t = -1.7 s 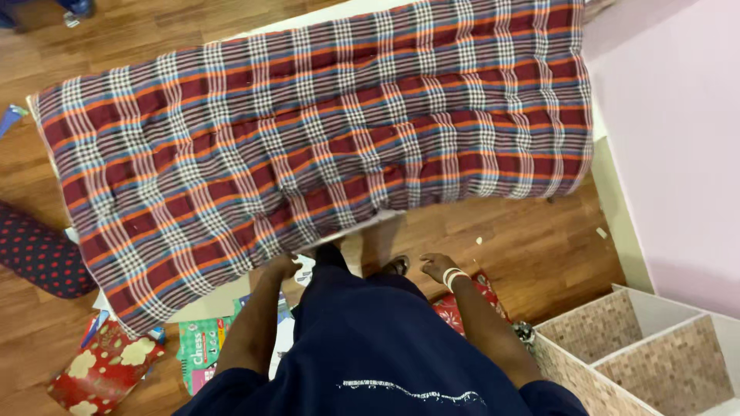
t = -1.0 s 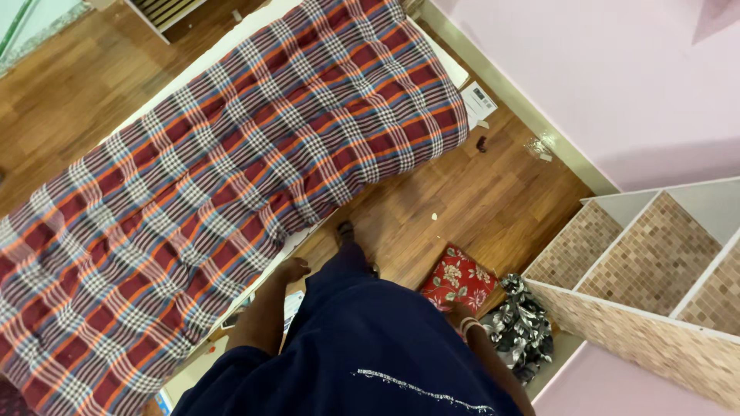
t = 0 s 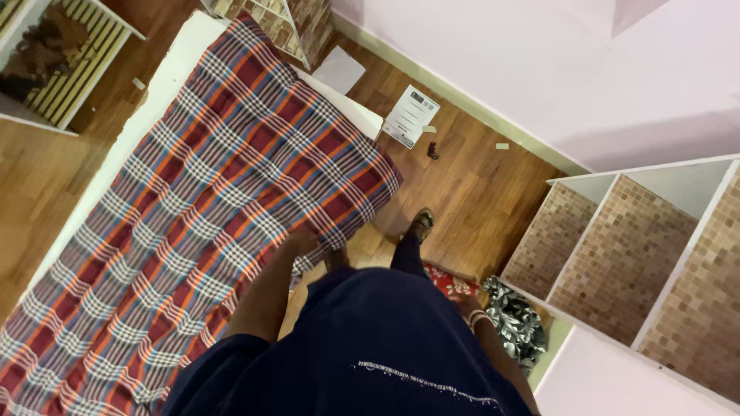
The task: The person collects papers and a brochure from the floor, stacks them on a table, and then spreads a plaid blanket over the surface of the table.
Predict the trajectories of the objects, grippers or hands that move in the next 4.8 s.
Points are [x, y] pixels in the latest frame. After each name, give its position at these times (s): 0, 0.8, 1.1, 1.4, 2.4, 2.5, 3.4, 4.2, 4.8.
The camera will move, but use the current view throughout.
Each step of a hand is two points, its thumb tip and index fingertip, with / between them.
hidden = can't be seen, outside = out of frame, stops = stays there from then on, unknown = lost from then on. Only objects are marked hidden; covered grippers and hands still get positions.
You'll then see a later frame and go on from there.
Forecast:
plaid quilted blanket: [162, 272] [162, 272] [162, 272] [162, 272] [162, 272] [162, 272] [223, 184] [203, 169] [202, 165]
left hand: [322, 241]/[322, 240] [375, 197]/[371, 197] [368, 160]/[365, 163] [367, 130]/[364, 135] [372, 86]/[366, 96] [370, 88]/[363, 99] [299, 97]/[280, 103] [254, 46]/[237, 48] [330, 97]/[324, 136]
right hand: [447, 292]/[447, 285] [493, 156]/[488, 154] [493, 131]/[488, 131] [482, 90]/[477, 91] outside/[379, 3] outside/[367, 3] [244, 23]/[240, 52] outside/[177, 10] [277, 64]/[279, 88]

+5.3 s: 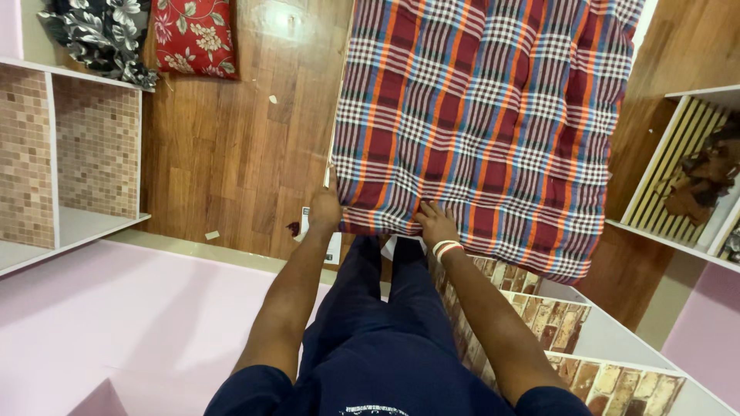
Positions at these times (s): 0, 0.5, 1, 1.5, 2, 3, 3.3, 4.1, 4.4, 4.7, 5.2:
plaid quilted blanket: [491, 81] [494, 63] outside stops
left hand: [344, 209]/[328, 165] [345, 219]/[354, 188] [349, 231]/[349, 215] [281, 267]/[276, 254] [170, 214]/[171, 202] [157, 105]/[158, 98] [161, 47]/[165, 41] outside outside outside outside
right hand: [426, 223]/[417, 216] [422, 236]/[414, 220] [432, 244]/[428, 233] [430, 260]/[430, 255] [297, 219]/[298, 211] [316, 98]/[318, 99] [318, 3]/[320, 6] outside outside outside outside

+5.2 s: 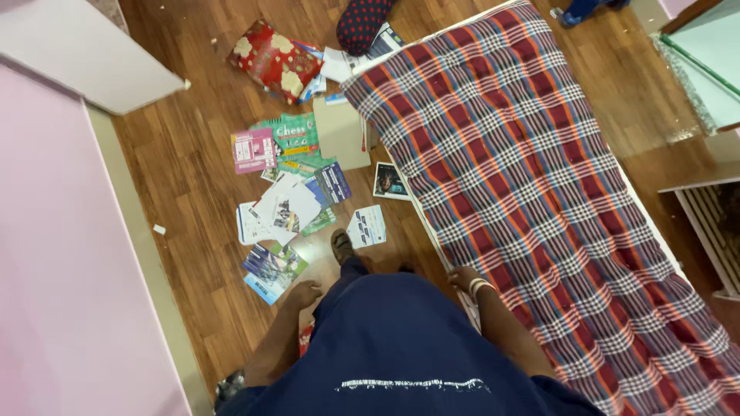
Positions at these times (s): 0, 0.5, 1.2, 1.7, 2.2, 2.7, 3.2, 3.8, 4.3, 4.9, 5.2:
plaid quilted blanket: [526, 208] [526, 208] [526, 208] [526, 208] [526, 208] [526, 208] [513, 231] [510, 216] [513, 220] [490, 259] [490, 259]
left hand: [325, 292]/[323, 284] [293, 233]/[292, 228] [362, 175]/[362, 171] [415, 128]/[419, 127] [441, 116]/[450, 105] [451, 114]/[462, 101] [468, 111]/[481, 94] [467, 70]/[475, 49] [470, 69]/[480, 46] [453, 90]/[463, 73] [459, 104]/[466, 86]
right hand: [444, 280]/[443, 277] [420, 256]/[418, 256] [453, 219]/[450, 219] [474, 182]/[472, 182] [470, 146]/[486, 144] [474, 139]/[490, 135] [465, 122]/[484, 117] [486, 84]/[506, 79] [490, 85]/[509, 79] [473, 130]/[495, 131] [467, 134]/[485, 134]

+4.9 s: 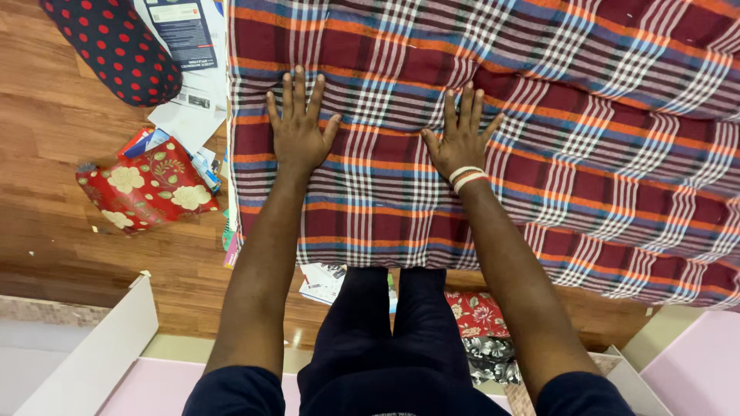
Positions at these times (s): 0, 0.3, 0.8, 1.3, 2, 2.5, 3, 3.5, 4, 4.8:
left hand: [339, 116]/[320, 78] [372, 138]/[351, 103] [404, 173]/[394, 137] [462, 194]/[471, 162] [534, 270]/[556, 243] [514, 286]/[536, 267] [600, 274]/[625, 225] [585, 268]/[623, 219] [592, 264]/[623, 214] [663, 324]/[659, 325]
right hand: [422, 131]/[451, 92] [425, 159]/[446, 123] [427, 173]/[440, 145] [510, 198]/[511, 177] [554, 255]/[582, 232] [546, 289]/[546, 268] [647, 259]/[669, 238] [637, 271]/[660, 247] [615, 323]/[621, 299] outside

